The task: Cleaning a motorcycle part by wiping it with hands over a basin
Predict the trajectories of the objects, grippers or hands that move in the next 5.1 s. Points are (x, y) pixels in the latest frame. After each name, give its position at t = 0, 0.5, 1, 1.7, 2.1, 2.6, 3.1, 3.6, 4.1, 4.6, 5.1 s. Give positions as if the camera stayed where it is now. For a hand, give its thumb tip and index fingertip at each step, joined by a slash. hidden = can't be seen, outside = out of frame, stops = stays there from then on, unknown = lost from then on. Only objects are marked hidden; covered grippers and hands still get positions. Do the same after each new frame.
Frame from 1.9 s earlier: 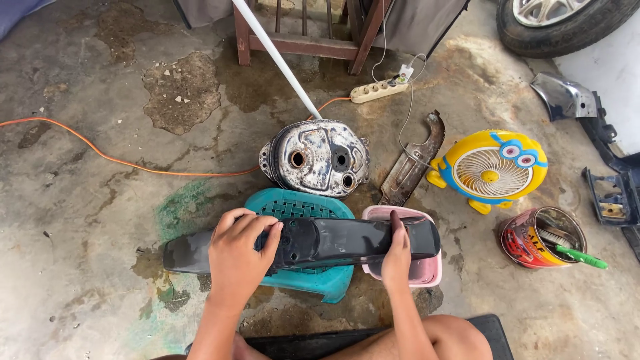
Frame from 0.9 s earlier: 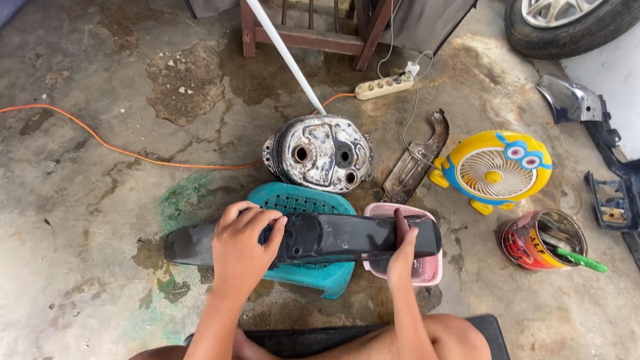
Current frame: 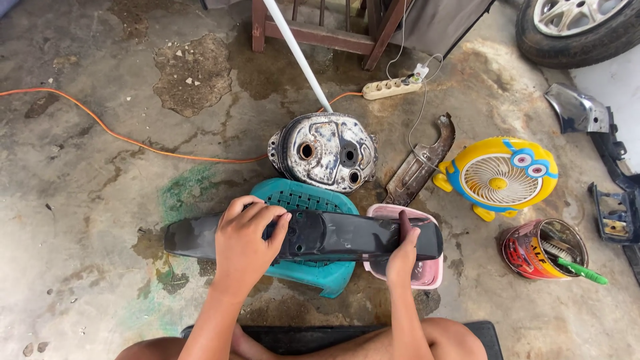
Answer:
black motorcycle fender: (305, 235) (306, 237) (307, 234) (328, 236) (329, 235) (326, 236) (324, 235) (323, 235) (322, 235) (318, 236) (315, 236)
maroon sandpaper: (404, 225) (396, 237) (408, 225) (373, 242) (366, 243) (349, 247) (348, 245) (370, 238) (403, 224) (364, 240) (409, 227)
right hand: (418, 228)/(405, 212) (398, 249)/(399, 226) (426, 226)/(404, 209) (348, 258)/(371, 220) (342, 266)/(363, 220) (323, 277)/(347, 224) (320, 267)/(347, 221) (352, 256)/(372, 214) (417, 229)/(402, 212) (346, 268)/(366, 216) (416, 231)/(409, 215)

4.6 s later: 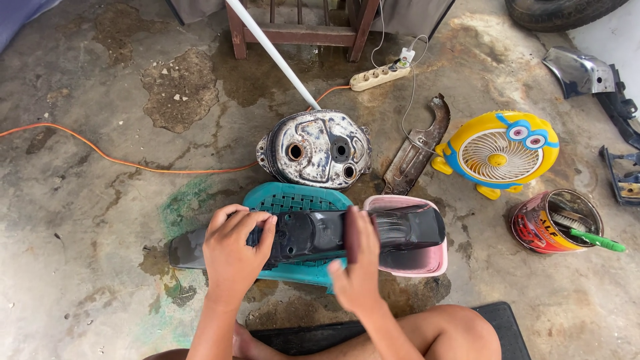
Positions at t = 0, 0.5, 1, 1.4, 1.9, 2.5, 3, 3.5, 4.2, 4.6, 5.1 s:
maroon sandpaper: (352, 234) (407, 215) (329, 247) (378, 220) (388, 213) (369, 220) (367, 221) (337, 225) (350, 224) (343, 229) (344, 227)
right hand: (334, 264)/(353, 209) (413, 218)/(406, 203) (299, 291)/(325, 224) (359, 234)/(373, 203) (384, 219)/(382, 197) (352, 234)/(362, 195) (350, 234)/(362, 193) (313, 253)/(334, 199) (326, 252)/(350, 199) (315, 260)/(343, 202) (316, 253)/(342, 204)

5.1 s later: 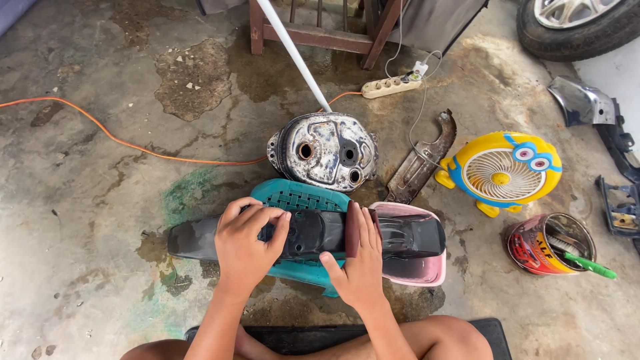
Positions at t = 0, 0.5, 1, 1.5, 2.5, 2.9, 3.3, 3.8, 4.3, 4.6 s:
maroon sandpaper: (353, 229) (336, 239) (334, 241) (355, 226) (334, 238) (337, 229) (337, 233) (328, 255) (344, 228) (343, 227)
right hand: (324, 252)/(353, 206) (294, 275)/(341, 213) (295, 276)/(336, 215) (324, 242)/(357, 203) (290, 267)/(340, 214) (298, 251)/(338, 205) (296, 256)/(347, 207) (284, 284)/(329, 229) (309, 247)/(347, 205) (304, 251)/(348, 207)

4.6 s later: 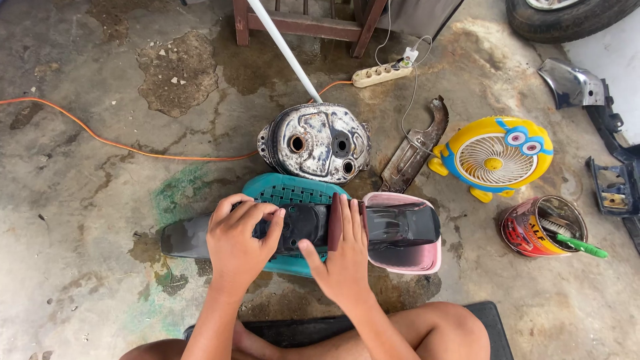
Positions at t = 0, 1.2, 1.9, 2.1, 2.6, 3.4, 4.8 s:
maroon sandpaper: (336, 221) (318, 255) (318, 254) (332, 238) (317, 257) (331, 226) (326, 232)
right hand: (298, 247)/(340, 201) (276, 282)/(319, 231) (281, 273)/(329, 223) (294, 257)/(342, 212) (275, 284)/(320, 231) (300, 245)/(335, 200) (288, 265)/(316, 208)

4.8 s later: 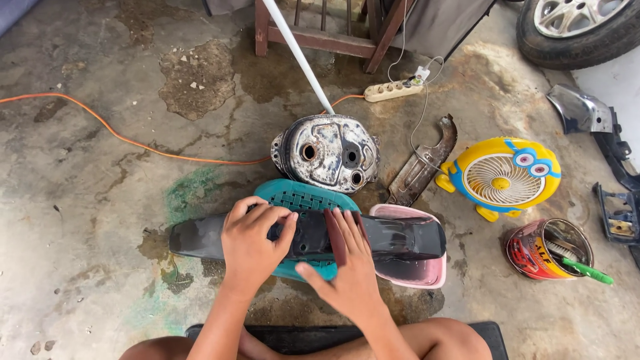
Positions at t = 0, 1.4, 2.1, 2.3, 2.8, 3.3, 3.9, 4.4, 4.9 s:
maroon sandpaper: (337, 237) (335, 244) (338, 240) (333, 262) (340, 248) (327, 266) (325, 265) (348, 236) (334, 236)
right hand: (298, 267)/(328, 213) (294, 268)/(333, 220) (301, 258)/(336, 215) (295, 282)/(332, 237) (306, 265)/(339, 224) (287, 290)/(326, 240) (283, 292)/(327, 240) (314, 253)/(349, 212) (295, 261)/(325, 211)

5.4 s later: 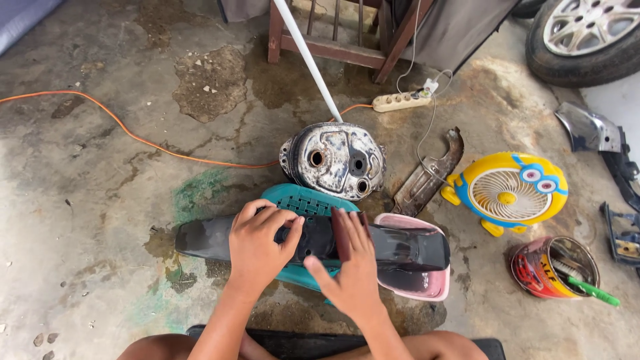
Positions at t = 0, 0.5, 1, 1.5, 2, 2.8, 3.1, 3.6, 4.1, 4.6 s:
maroon sandpaper: (342, 234) (347, 231) (351, 228) (338, 247) (360, 233) (348, 240) (361, 233) (337, 247) (345, 239) (356, 233)
right hand: (307, 259)/(334, 212) (314, 251)/(341, 207) (320, 247)/(349, 206) (300, 274)/(335, 221) (327, 245)/(362, 209) (314, 262)/(350, 214) (329, 243)/(364, 211) (300, 277)/(334, 222) (314, 267)/(341, 214) (321, 250)/(353, 209)

